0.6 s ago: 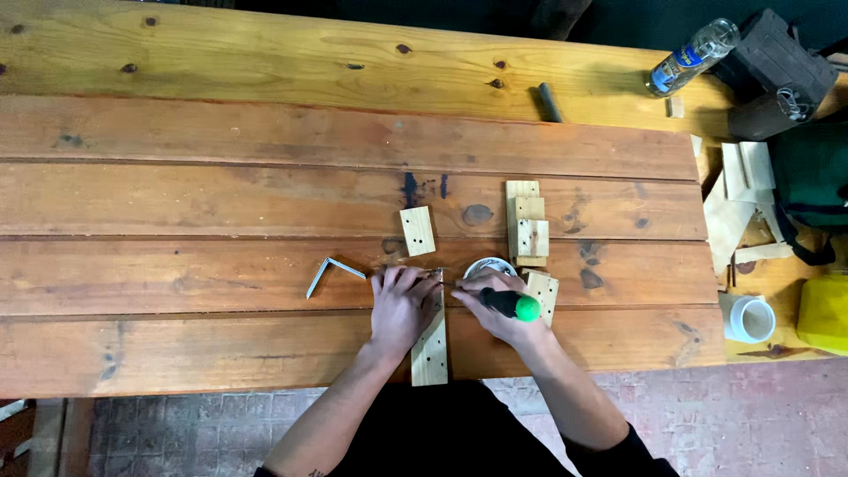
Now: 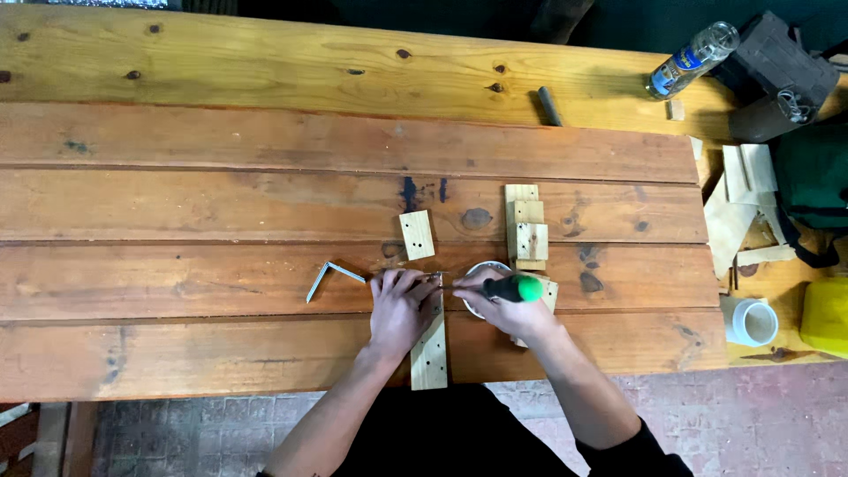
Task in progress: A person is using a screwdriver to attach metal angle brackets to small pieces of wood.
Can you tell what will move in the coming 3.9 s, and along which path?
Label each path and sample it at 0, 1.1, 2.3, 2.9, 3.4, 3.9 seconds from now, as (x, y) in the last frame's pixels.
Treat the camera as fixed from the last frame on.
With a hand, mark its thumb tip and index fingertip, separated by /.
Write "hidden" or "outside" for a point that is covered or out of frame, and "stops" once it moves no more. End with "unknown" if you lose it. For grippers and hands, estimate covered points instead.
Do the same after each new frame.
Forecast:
green and black screwdriver: (496, 288) (485, 309) (472, 297) (468, 288) (460, 291) (478, 267)
left hand: (438, 292)/(440, 284) (439, 292)/(439, 284) (436, 293)/(439, 286) (436, 292)/(439, 284) (437, 293)/(439, 285) (437, 312)/(416, 284)
right hand: (456, 292)/(460, 286) (449, 301)/(452, 297) (443, 295)/(450, 290) (444, 290)/(447, 287) (445, 290)/(447, 286) (463, 316)/(472, 310)

